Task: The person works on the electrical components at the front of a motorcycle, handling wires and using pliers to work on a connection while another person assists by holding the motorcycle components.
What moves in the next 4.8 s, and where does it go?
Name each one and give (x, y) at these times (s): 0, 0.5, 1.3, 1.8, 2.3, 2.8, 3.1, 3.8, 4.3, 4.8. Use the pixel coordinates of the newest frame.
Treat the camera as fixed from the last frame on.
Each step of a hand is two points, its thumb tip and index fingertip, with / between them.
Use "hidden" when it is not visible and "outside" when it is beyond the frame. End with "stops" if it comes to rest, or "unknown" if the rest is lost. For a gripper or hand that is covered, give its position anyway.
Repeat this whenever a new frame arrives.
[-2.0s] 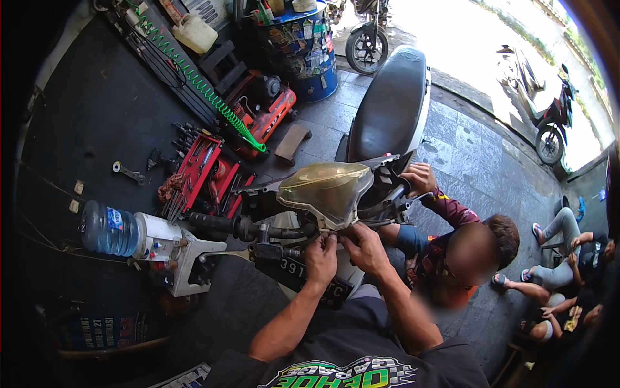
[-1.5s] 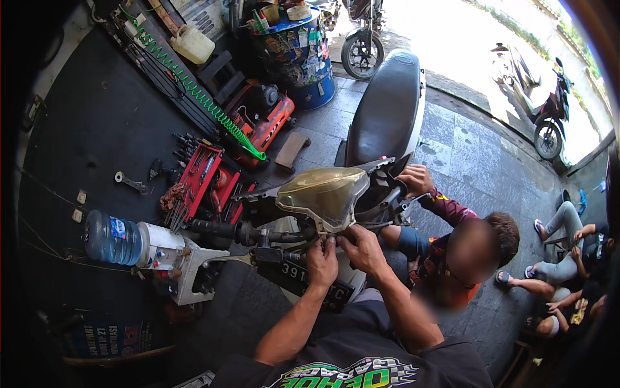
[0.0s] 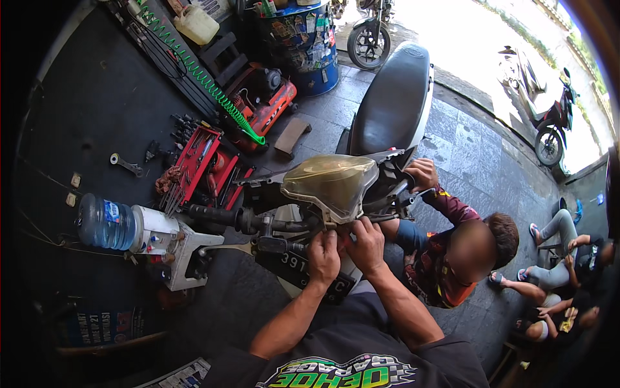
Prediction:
left hand: (333, 232)/(338, 236) (338, 228)/(346, 226) (337, 224)/(344, 225) (338, 223)/(345, 225) (339, 224)/(345, 228) (340, 225)/(344, 234) (339, 226)/(344, 234) (339, 227)/(343, 229) (339, 228)/(343, 225) (340, 228)/(343, 232)
right hand: (343, 231)/(349, 226) (350, 232)/(351, 226) (349, 225)/(350, 221) (350, 223)/(350, 220) (352, 221)/(354, 223) (355, 227)/(356, 220) (352, 236)/(350, 223) (349, 233)/(351, 227) (350, 228)/(345, 222) (345, 224)/(342, 226)

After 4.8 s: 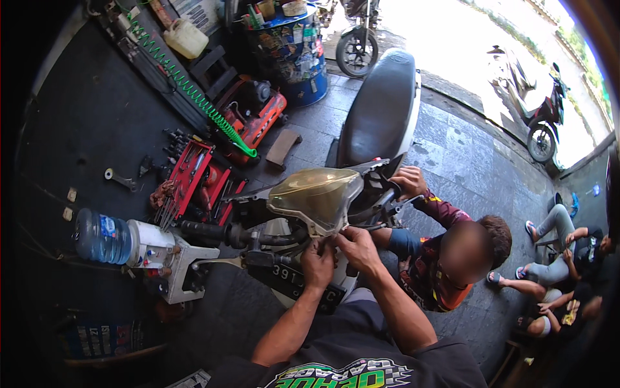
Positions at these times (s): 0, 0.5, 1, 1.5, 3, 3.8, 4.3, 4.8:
red and black wires with connector: (330, 242) (321, 242) (316, 247) (314, 248) (321, 244) (333, 238) (335, 237) (344, 234)
left hand: (329, 239)/(332, 243) (314, 243)/(320, 239) (308, 246)/(314, 246) (299, 250)/(304, 253) (312, 271)/(327, 256) (330, 233)/(335, 240) (334, 233)/(339, 242) (334, 284)/(337, 280)
right hand: (333, 235)/(331, 237) (327, 239)/(325, 238) (325, 243)/(324, 241) (330, 246)/(330, 240) (335, 241)/(338, 242) (336, 242)/(339, 239) (341, 240)/(342, 237) (346, 238)/(346, 233)

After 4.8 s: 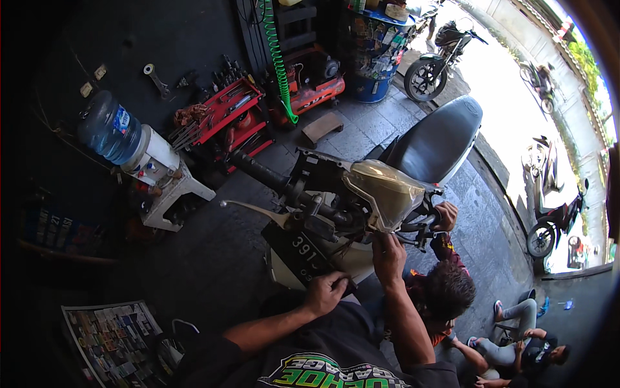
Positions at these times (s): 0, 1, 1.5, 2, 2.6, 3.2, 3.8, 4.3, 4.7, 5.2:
red and black wires with connector: (376, 236) (348, 244) (352, 240) (349, 245) (349, 244) (350, 244) (347, 237) (345, 237) (347, 241) (357, 245)
left hand: (345, 279)/(347, 276) (342, 251)/(342, 254) (348, 245)/(345, 238) (347, 263)/(348, 258) (347, 262)/(347, 262) (349, 262)/(349, 258) (342, 255)/(343, 251) (340, 257)/(340, 254) (345, 255)/(342, 251) (354, 259)/(359, 259)
right hand: (376, 240)/(377, 236) (344, 273)/(354, 260) (362, 264)/(362, 261) (360, 259)/(357, 256) (356, 265)/(350, 258) (355, 265)/(349, 259) (350, 257)/(345, 254) (351, 256)/(342, 260) (356, 256)/(347, 261) (364, 265)/(364, 255)

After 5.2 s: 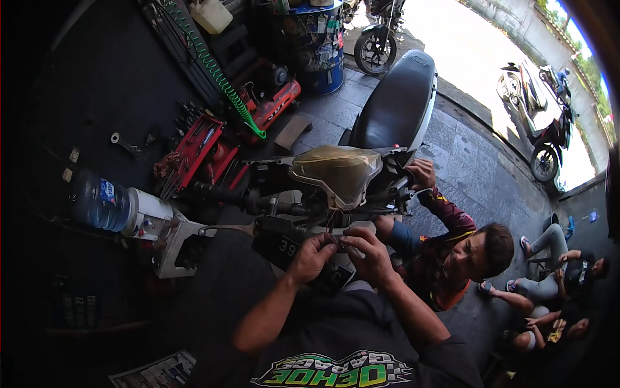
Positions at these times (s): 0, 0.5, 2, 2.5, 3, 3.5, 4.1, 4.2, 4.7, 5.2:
left hand: (337, 244)/(342, 243) (338, 246)/(342, 243) (340, 258)/(343, 254) (338, 255)/(341, 254) (337, 252)/(340, 251) (335, 255)/(338, 255) (337, 257)/(339, 255) (339, 256)/(340, 255) stops
right hand: (349, 247)/(345, 237) (345, 251)/(344, 245) (344, 257)/(348, 255) (347, 256)/(345, 245) (343, 259)/(345, 253) (346, 270)/(344, 260) (346, 262)/(346, 257) (346, 259)/(348, 256) (353, 258)/(353, 247) (351, 259)/(348, 252)

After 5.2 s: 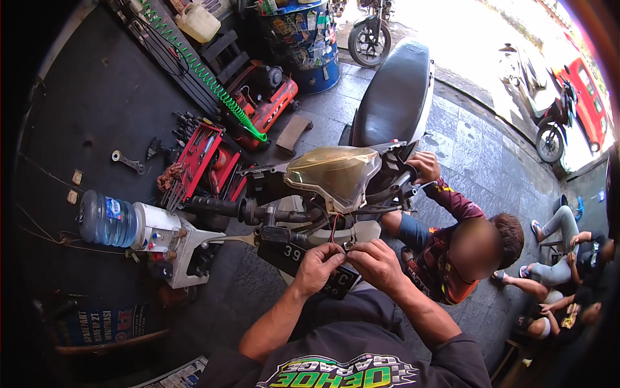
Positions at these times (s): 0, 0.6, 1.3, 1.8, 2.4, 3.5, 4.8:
left hand: (342, 256)/(344, 257) (345, 260)/(346, 258) (340, 260)/(341, 260) (336, 261)/(336, 260) (334, 259)/(334, 259) (334, 261)/(335, 261) (328, 257)/(328, 257)
right hand: (355, 262)/(352, 255) (352, 263)/(353, 265) (354, 269)/(351, 260) (344, 267)/(341, 264) (343, 265)/(345, 260) (340, 260)/(337, 271) (340, 268)/(344, 259)

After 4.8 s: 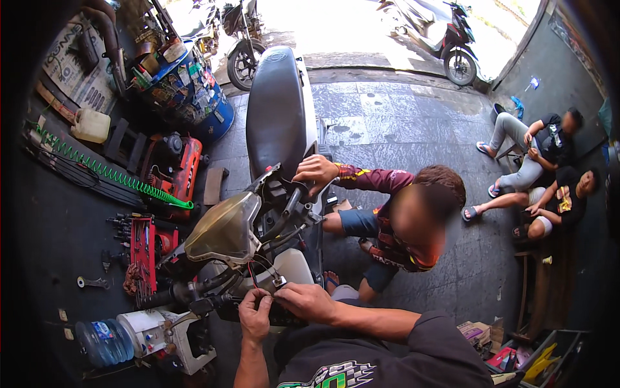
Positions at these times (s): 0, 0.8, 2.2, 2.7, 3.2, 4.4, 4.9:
orange-handled pliers: hidden hidden (247, 244) (259, 238) (246, 250) (274, 372) (300, 358)
left hand: (268, 297)/(269, 297) (269, 316)/(266, 309) (274, 385)/outside (238, 359)/(237, 364) (227, 361)/(225, 364) (277, 356)/(283, 361) (268, 334)/(270, 329)
right hand: (281, 303)/(279, 295) (322, 304)/(324, 307) (262, 291)/(269, 285) (279, 242)/(283, 234) (260, 254)/(268, 257) (281, 381)/(283, 366) (303, 364)/(301, 352)

